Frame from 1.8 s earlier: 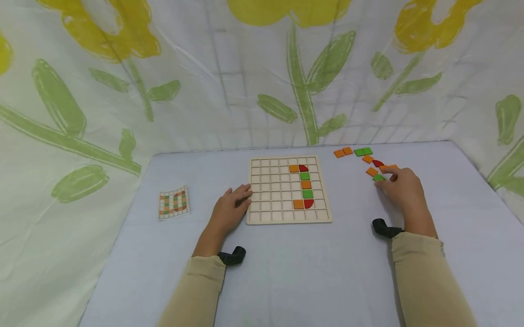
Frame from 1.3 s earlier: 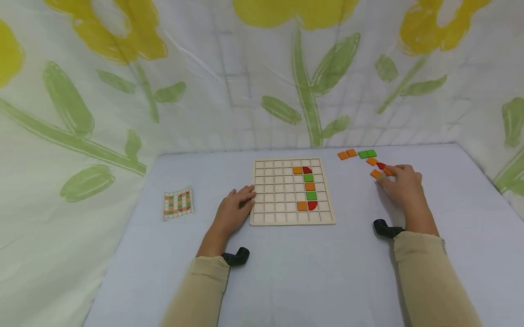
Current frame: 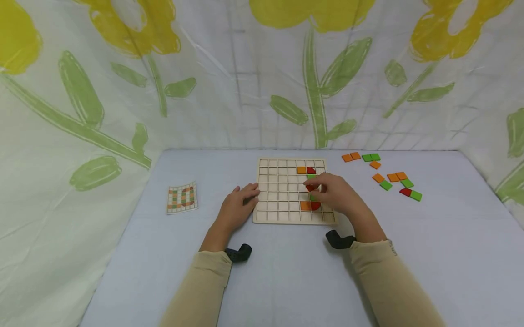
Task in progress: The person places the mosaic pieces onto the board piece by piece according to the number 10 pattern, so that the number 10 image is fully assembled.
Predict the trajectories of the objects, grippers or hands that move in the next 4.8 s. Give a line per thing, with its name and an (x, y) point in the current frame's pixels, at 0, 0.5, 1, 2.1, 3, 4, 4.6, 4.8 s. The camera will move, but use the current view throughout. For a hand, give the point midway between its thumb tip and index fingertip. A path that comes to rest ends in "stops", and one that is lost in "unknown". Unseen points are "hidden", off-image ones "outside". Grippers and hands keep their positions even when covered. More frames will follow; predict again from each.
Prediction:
red quarter-circle tile: (311, 187) (295, 204) stops
green square tile: (386, 185) (386, 185) (386, 185) (386, 185) (386, 185) (383, 185) (322, 184) (305, 192)
right hand: (305, 190) (289, 208) (288, 206) (290, 206) (370, 176) (381, 188) (321, 187) (302, 193)

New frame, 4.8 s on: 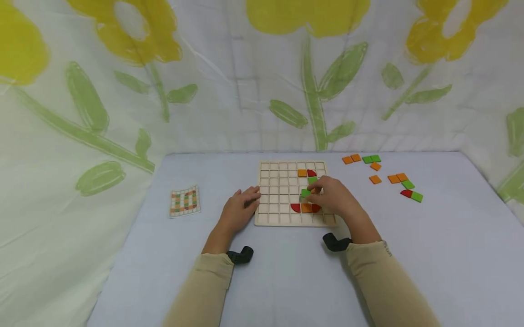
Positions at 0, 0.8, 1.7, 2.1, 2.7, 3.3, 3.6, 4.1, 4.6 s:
green square tile: (305, 193) (293, 197) stops
orange square tile: (375, 180) (375, 180) (375, 180) (375, 179) (367, 181) (310, 180) (294, 187) stops
right hand: (303, 195) (290, 198) (334, 177) (372, 177) (365, 180) (308, 180) (290, 185) stops

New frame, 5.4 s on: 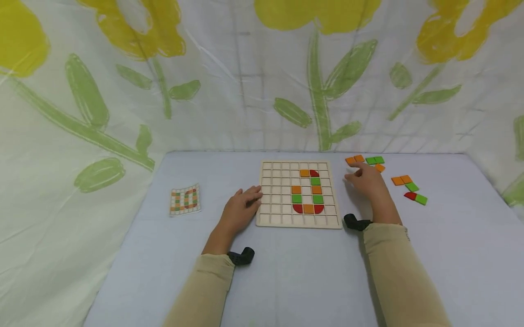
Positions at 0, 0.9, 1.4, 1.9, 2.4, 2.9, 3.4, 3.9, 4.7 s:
green square tile: (371, 161) (360, 170) (355, 175) (318, 174) (296, 181) stops
right hand: (345, 170) (359, 170) (351, 176) (316, 174) (291, 181) (293, 181) (306, 175) (375, 168) (411, 197)

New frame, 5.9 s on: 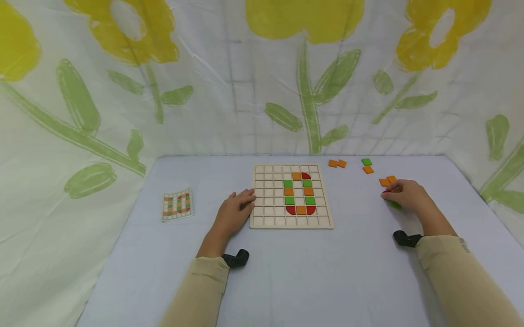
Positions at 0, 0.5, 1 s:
red quarter-circle tile: (386, 193) (362, 187) hidden
right hand: (381, 194) (358, 190) unknown

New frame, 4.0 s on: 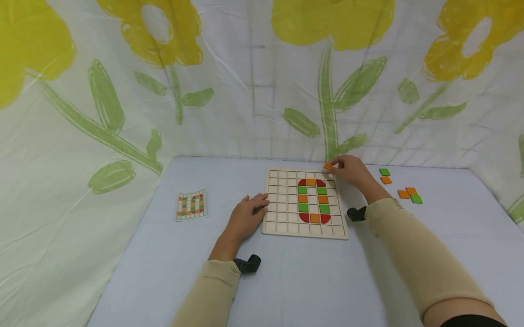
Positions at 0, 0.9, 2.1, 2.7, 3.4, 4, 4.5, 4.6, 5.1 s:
orange square tile: (328, 166) (273, 180) stops
green square tile: (385, 172) (385, 172) hidden (378, 172) (326, 166) (283, 181) stops
right hand: (325, 168) (271, 181) (367, 167) (376, 176) (323, 166) (279, 181) (278, 181) (279, 180) (321, 165)

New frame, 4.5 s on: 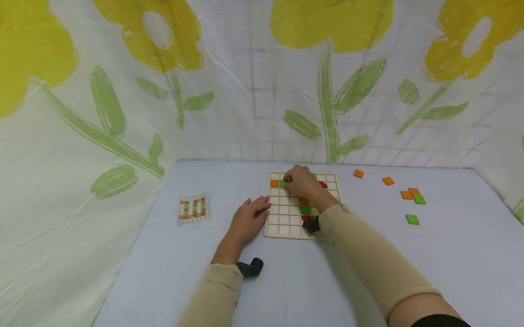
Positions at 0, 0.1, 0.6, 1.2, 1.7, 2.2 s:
orange square tile: (359, 174) (359, 174) (359, 173) (359, 173) (358, 176) (323, 174)
right hand: (280, 183) (280, 182) (323, 166) (359, 173) (356, 177) (325, 174)

